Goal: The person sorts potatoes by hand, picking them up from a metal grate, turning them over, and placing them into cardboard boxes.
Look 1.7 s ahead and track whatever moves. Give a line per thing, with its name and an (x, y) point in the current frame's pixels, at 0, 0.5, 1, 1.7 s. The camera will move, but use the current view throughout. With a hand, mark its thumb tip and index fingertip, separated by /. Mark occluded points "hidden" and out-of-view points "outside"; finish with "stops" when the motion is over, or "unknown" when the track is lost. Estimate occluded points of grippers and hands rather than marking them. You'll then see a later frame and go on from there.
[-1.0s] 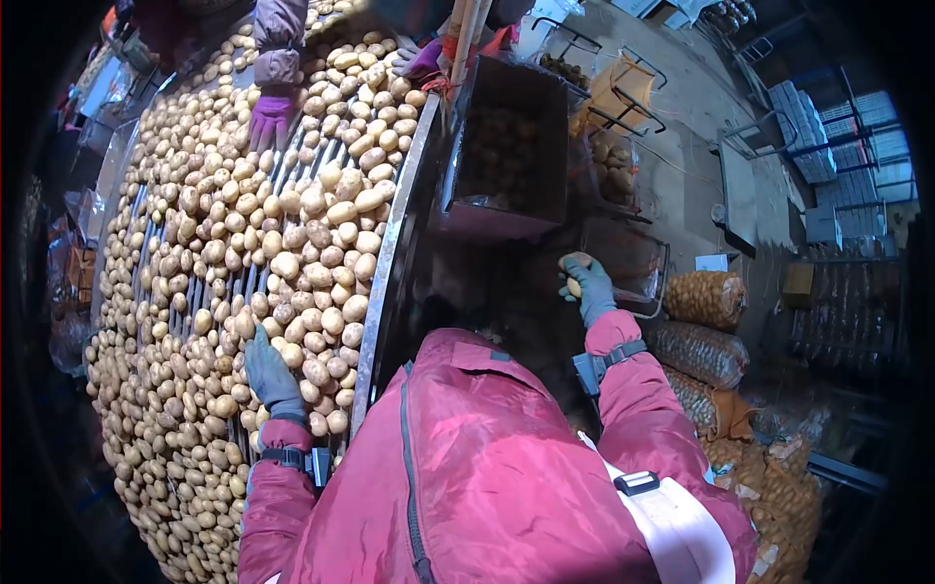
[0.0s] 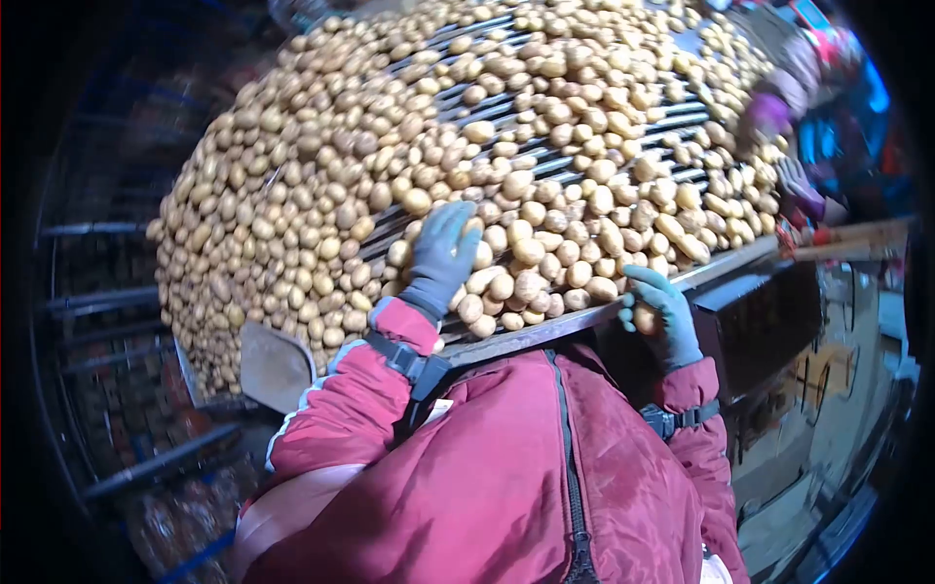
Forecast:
oval tan potato: (644, 317) (603, 296) (560, 277) (544, 290)
round pale potato: (529, 251) (529, 251) (483, 250) (517, 268)
oval yellow potato: (472, 229) (472, 229) (472, 229) (417, 278)
left hand: (474, 237)/(469, 211) (452, 290)/(440, 268) (503, 257)/(483, 236) (430, 283)/(430, 262)
right hand: (644, 284)/(629, 268) (523, 259)/(526, 223) (531, 246)/(523, 246) (528, 259)/(512, 258)

